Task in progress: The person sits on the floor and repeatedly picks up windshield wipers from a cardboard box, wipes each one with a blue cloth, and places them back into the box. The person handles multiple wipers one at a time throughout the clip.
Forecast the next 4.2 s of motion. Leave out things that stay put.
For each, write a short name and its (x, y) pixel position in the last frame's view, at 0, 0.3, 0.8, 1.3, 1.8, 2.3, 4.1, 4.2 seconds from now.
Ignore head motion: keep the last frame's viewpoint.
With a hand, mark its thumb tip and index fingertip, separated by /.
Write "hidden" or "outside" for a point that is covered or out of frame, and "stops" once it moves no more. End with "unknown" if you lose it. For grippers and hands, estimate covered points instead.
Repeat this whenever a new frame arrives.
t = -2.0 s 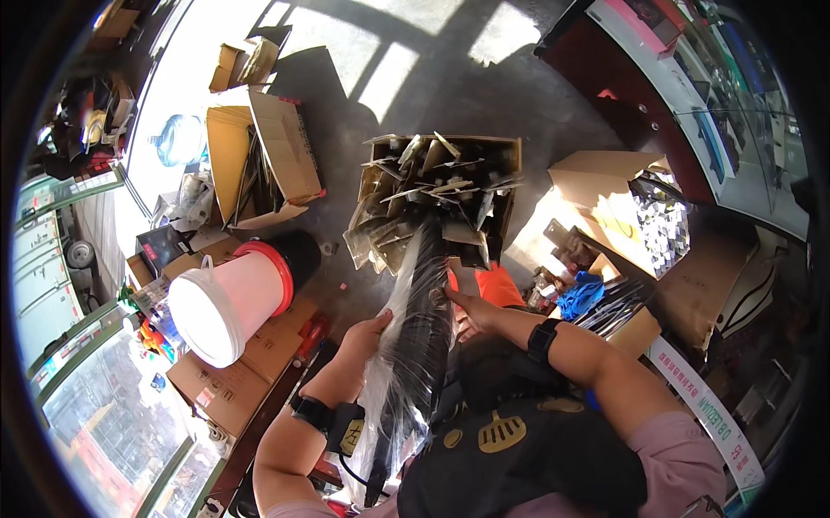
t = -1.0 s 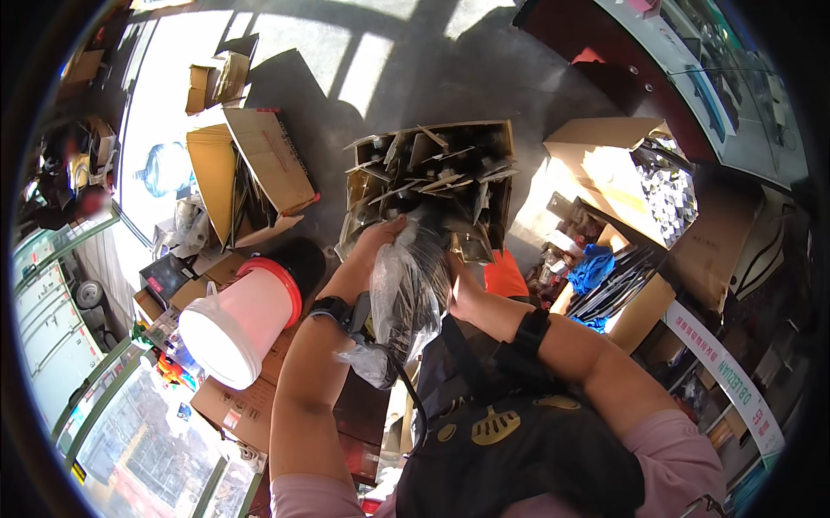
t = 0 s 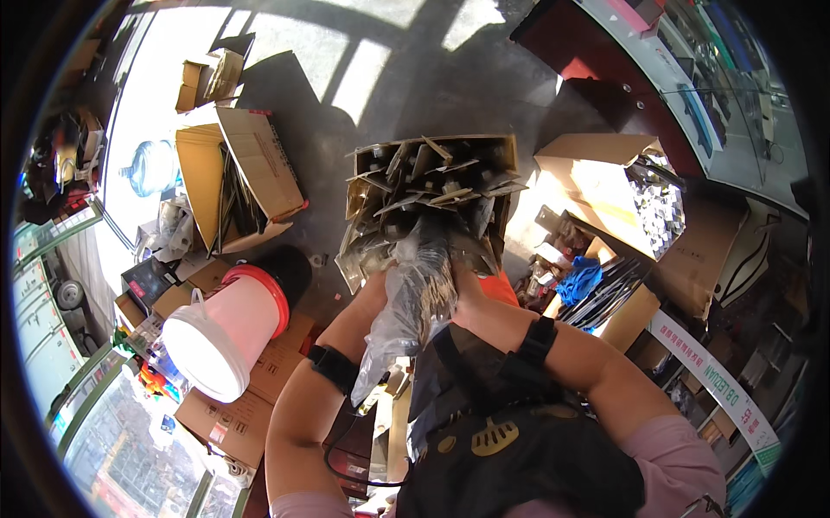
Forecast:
plastic-wrapped bundle of wipers: (416, 295) (427, 330) (418, 288) (498, 320) (455, 296) (435, 247) (416, 251) (418, 249)
left hand: (413, 281)/(419, 269) (414, 303)/(431, 292) (413, 264)/(421, 260) (450, 283)/(459, 274) (428, 267)/(446, 264) (407, 269)/(388, 271) (424, 286)/(393, 246) (425, 283)/(393, 246)
right hand: (444, 258)/(427, 260) (461, 282)/(438, 289) (443, 249)/(431, 256) (491, 275)/(476, 283) (462, 329)/(429, 265) (434, 272)/(435, 231) (437, 261)/(427, 237) (438, 261)/(427, 236)

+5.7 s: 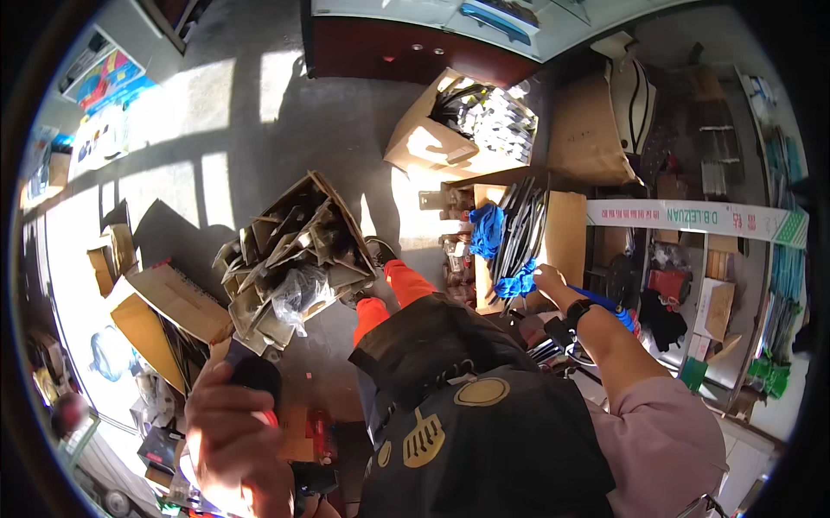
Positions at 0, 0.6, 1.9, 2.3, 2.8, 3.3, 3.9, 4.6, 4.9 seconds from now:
blue cloth: (517, 281) (517, 281) (523, 288) (550, 299) (516, 305) (482, 306) (438, 272) (359, 239) (282, 302)
left hand: (280, 409)/(276, 381) (674, 504)/(655, 512) (421, 340)/(417, 343) (465, 311)/(462, 315) (488, 305)/(486, 303) (489, 323)/(489, 307) (322, 383)/(313, 375) (298, 401)/(298, 400) (248, 373)/(252, 373)
right hand: (526, 275)/(526, 272) (502, 367)/(499, 365) (511, 298)/(511, 296) (545, 312)/(537, 309) (515, 309)/(510, 293) (484, 291)/(477, 290) (439, 258)/(435, 246) (339, 215)/(331, 220) (242, 283)/(245, 287)

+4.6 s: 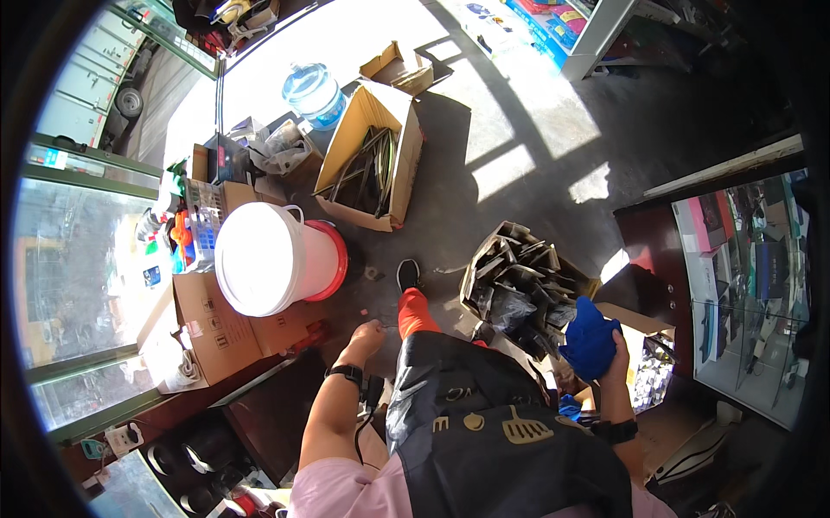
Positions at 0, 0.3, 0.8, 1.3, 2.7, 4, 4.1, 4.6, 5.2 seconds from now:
blue cloth: (589, 342) (535, 312) (409, 210) (417, 267) (489, 345) (499, 344) (499, 342) (457, 347) (438, 381)
open cardboard box of loose wipers: (370, 158) (370, 158) (370, 158) (370, 168) (406, 258) (410, 290) stops
left hand: (385, 331)/(380, 329) (382, 269)/(378, 271) (365, 226)/(364, 242) (362, 220)/(366, 227) (417, 328)/(414, 328) (464, 373)/(463, 369) (464, 366)/(463, 361) (451, 349)/(459, 348) (438, 360)/(445, 355)
right hand: (616, 329)/(602, 321) (560, 281)/(540, 277) (411, 199)/(421, 212) (437, 285)/(451, 295) (501, 336)/(510, 333) (490, 333)/(492, 325) (490, 336)/(493, 328) (459, 350)/(469, 338) (436, 366)/(447, 356)

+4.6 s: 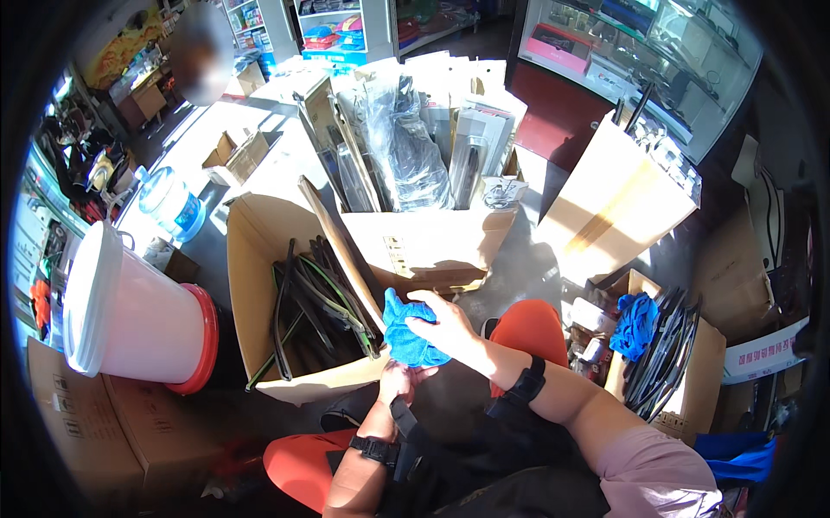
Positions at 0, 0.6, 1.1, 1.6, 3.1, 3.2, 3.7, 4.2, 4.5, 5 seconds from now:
blue cloth: (412, 333) (412, 388) (429, 392) (423, 343) (406, 344) (406, 346) (407, 349) (401, 367) (385, 367) (381, 357)
black curved wiper blade: hidden hidden hidden hidden (301, 284) (309, 285) (306, 287) (343, 276) (385, 276) (411, 282)
left hand: (410, 348)/(424, 344) (403, 377)/(411, 367) (419, 382)/(425, 374) (343, 378)/(341, 369) (340, 402)/(323, 392) (346, 402)/(330, 396) (362, 402)/(343, 399) (404, 404)/(380, 391) (428, 406)/(407, 392) (378, 382)/(396, 370)
right hand: (409, 322)/(412, 296) (409, 393)/(412, 364) (425, 392)/(422, 372) (445, 341)/(422, 318) (424, 342)/(401, 321) (424, 342)/(401, 322) (423, 344)/(399, 324) (402, 359)/(381, 344) (393, 379)/(379, 361) (396, 385)/(392, 372)

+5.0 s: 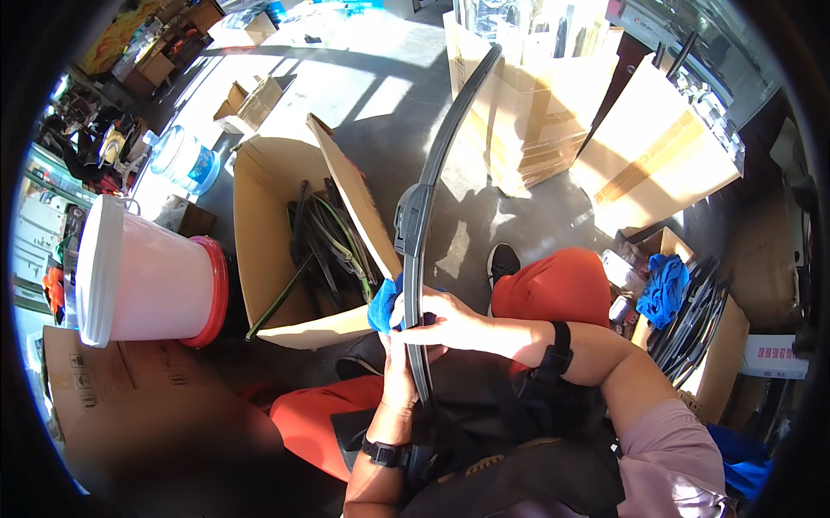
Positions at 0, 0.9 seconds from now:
blue cloth: (385, 307) (368, 307)
black curved wiper blade: (415, 223) (674, 288)
left hand: (383, 333)/(405, 319) (355, 318)/(364, 303)
right hand: (398, 339)/(394, 324) (648, 344)/(646, 342)

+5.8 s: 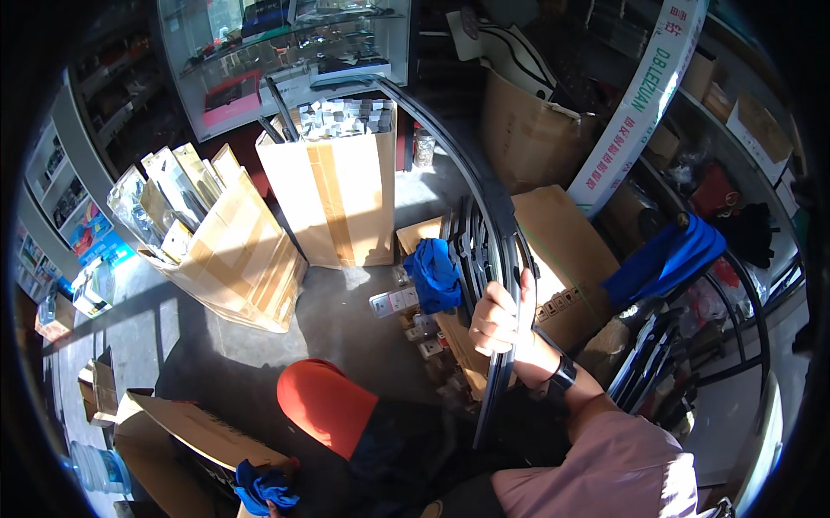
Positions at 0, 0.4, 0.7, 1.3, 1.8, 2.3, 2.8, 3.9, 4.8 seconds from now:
black curved wiper blade: (493, 201) (497, 262) (500, 281) (488, 285) (488, 285) (488, 285) (488, 285) hidden hidden
tall cardboard box of boxed wipers: (332, 181) (332, 181) (332, 181) (331, 188) (328, 191) (292, 220) (308, 228) (279, 259) (299, 256)
right hand: (531, 266)/(515, 309) (491, 288)/(494, 296) (504, 315)/(519, 306) (385, 165)/(387, 130) (387, 143)/(396, 121) (267, 190)/(282, 180) (292, 184)/(305, 159) (363, 281)/(379, 269) (412, 272)/(421, 262)

